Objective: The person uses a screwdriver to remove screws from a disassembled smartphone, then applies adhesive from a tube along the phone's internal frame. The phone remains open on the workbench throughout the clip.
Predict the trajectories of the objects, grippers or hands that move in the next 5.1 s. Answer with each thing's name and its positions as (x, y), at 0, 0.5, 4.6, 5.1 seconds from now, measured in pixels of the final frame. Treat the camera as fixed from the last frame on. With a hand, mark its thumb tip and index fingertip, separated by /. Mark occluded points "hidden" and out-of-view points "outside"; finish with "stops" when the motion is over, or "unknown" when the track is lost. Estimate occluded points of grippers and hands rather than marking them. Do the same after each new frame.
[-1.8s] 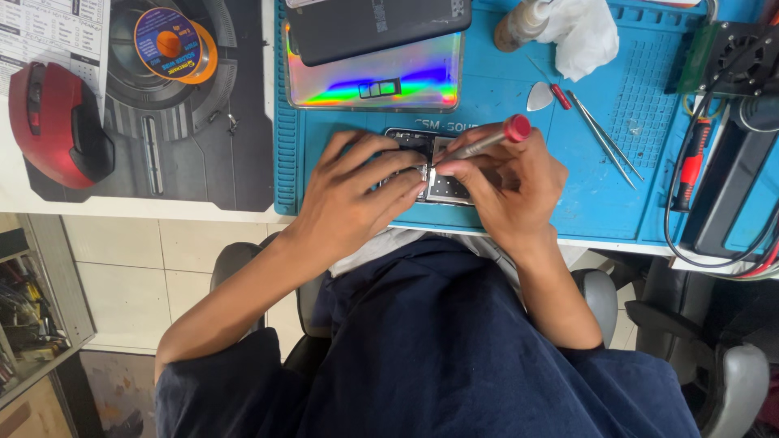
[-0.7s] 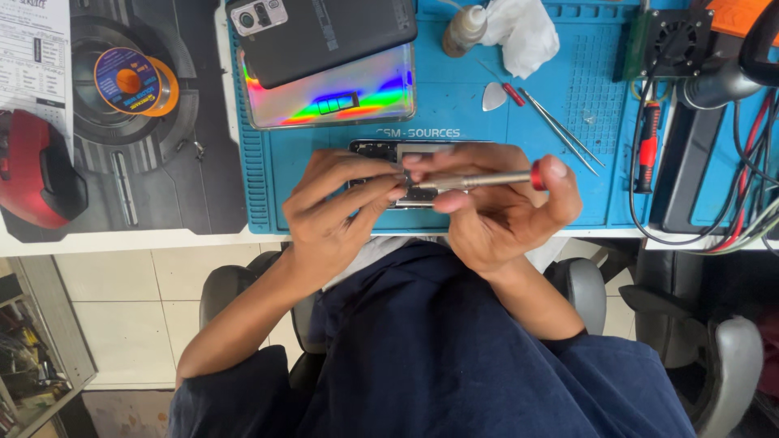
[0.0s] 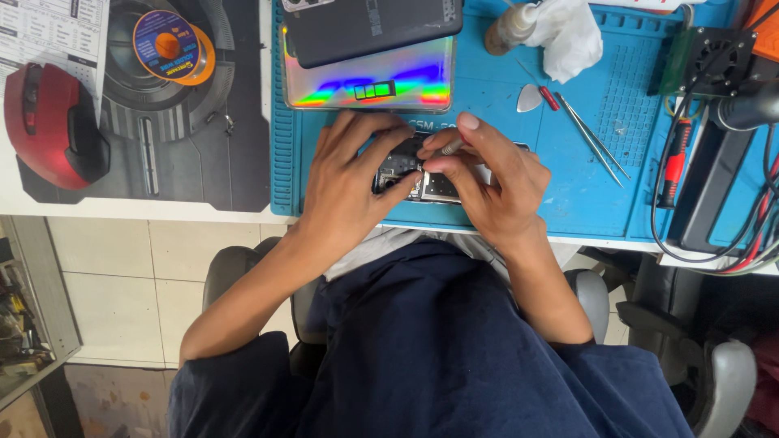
right hand: (430, 153)/(464, 112) (423, 151)/(451, 108) (409, 195)/(402, 187) (426, 188)/(427, 178)

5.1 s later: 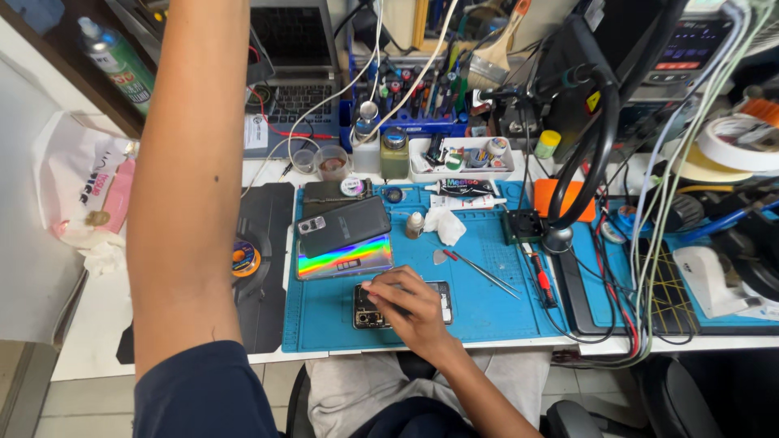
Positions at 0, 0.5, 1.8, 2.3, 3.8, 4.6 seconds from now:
silver screwdriver with red cap: hidden hidden (490, 251) (451, 251) (483, 246) (527, 258)
right hand: (371, 297)/(365, 283) (384, 289)/(371, 278) (507, 245)/(523, 231) (468, 245)/(480, 227) (497, 238)/(511, 222) (549, 250)/(567, 237)

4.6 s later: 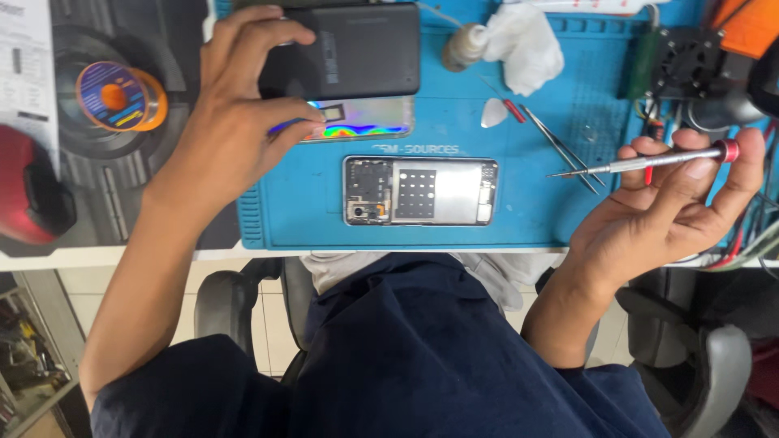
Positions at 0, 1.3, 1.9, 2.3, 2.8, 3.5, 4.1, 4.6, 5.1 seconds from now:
silver screwdriver with red cap: (645, 162) (681, 208) (722, 225) (714, 221) (666, 189) (377, 53) (390, 66) (380, 69) (380, 107)
black smartphone: (329, 51) (350, 58) (351, 56) (333, 53) (187, 35) outside (208, 29) (254, 38) (250, 58)
iridescent phone back cover: (341, 117) (341, 117) (341, 117) (341, 117) (341, 117) (323, 96) (336, 108) (348, 120) (348, 120)
left hand: (317, 141)/(310, 125) (348, 143)/(353, 126) (318, 113)/(303, 21) (293, 113)/(265, 21) (193, 109)/(84, 5) (191, 81)/outside (249, 111)/(165, 12) (282, 116)/outside (286, 121)/(221, 21)
right hand: (701, 168)/(746, 144) (718, 201)/(778, 200) (762, 224)/outside (750, 221)/outside (690, 175)/(767, 152) (366, 102)/(356, 0) (377, 95)/(365, 31) (401, 58)/(416, 37) (385, 88)/(398, 73)

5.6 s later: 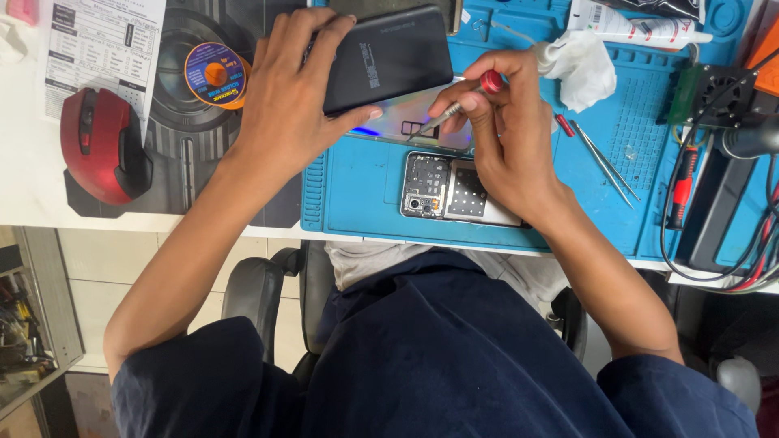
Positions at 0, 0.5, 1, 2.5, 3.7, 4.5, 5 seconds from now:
silver screwdriver with red cap: (453, 108) (461, 114) (571, 128) (629, 205) (474, 207) (459, 231) (463, 228)
black smartphone: (371, 63) (387, 63) (380, 77) (397, 104) stops
left hand: (370, 118)/(343, 27) (381, 122)/(368, 33) (380, 140)/(369, 54) (513, 225)/(523, 219) (419, 202)/(425, 188) (417, 201)/(418, 191) (424, 214)/(432, 201)
right hand: (465, 90)/(475, 81) (477, 95)/(488, 82) (625, 109)/(634, 97) (694, 205)/(700, 188) (463, 213)/(475, 169) (453, 238)/(451, 205) (456, 243)/(460, 208)

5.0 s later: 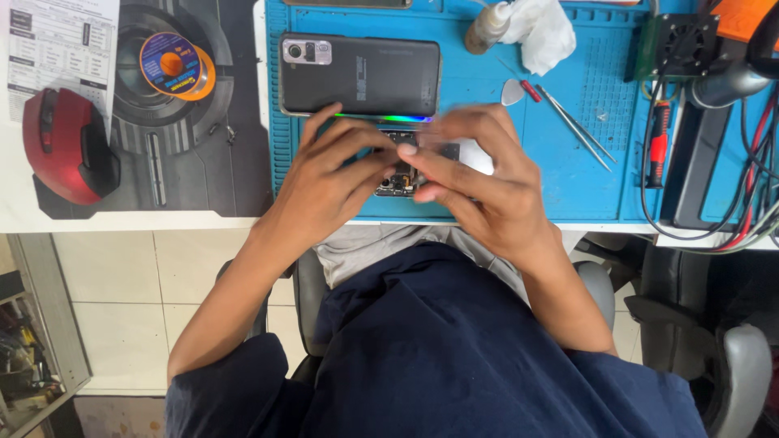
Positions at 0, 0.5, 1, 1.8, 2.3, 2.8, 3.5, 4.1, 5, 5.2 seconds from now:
silver screwdriver with red cap: (417, 178) (470, 193) (534, 211) (611, 215) (582, 172) (607, 156) (540, 180) (538, 185) (526, 191) (530, 191)
left hand: (388, 178)/(394, 163) (412, 211)/(415, 192) (480, 236)/(487, 228) (519, 229)/(516, 219) (503, 190)/(494, 179) (541, 165)/(531, 151) (502, 181)/(510, 172) (451, 144)/(447, 139) (400, 180)/(389, 132) (400, 197)/(392, 134)
right hand: (414, 197)/(410, 154) (433, 190)/(421, 168) (563, 243)/(598, 232) (661, 257)/(732, 232) (628, 177)/(675, 152) (650, 136)/(707, 106) (569, 163)/(582, 137) (569, 170)/(570, 144) (533, 191)/(545, 170) (529, 196)/(549, 165)

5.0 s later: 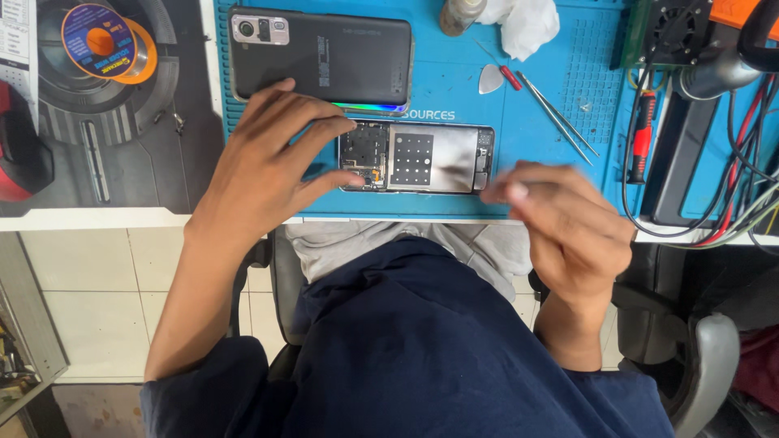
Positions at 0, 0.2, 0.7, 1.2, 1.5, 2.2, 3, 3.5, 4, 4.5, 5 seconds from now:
silver screwdriver with red cap: (497, 193) (500, 193) (495, 189) (493, 178) (634, 141) (637, 113) (640, 77) stops
black smartphone: (320, 58) (320, 58) (320, 58) (320, 58) (319, 58) (324, 42) (345, 73) stops
iridescent phone back cover: (347, 107) (347, 107) (347, 107) (347, 107) (347, 107) (352, 75) (329, 14) stops
left hand: (359, 181)/(345, 130) (361, 199)/(350, 131) (356, 196)/(344, 123) (328, 130)/(306, 55) (305, 112)/outside (295, 104)/outside (301, 131)/outside (377, 209)/(361, 104) (424, 356)/(402, 340) (337, 157)/(291, 90) (336, 47)/outside
right hand: (501, 198)/(510, 178) (495, 203)/(515, 172) (487, 206)/(506, 173) (495, 194)/(507, 167) (637, 122)/(734, 81) (590, 72)/(598, 14) (476, 186)/(506, 106) (486, 228)/(517, 118) outside unknown

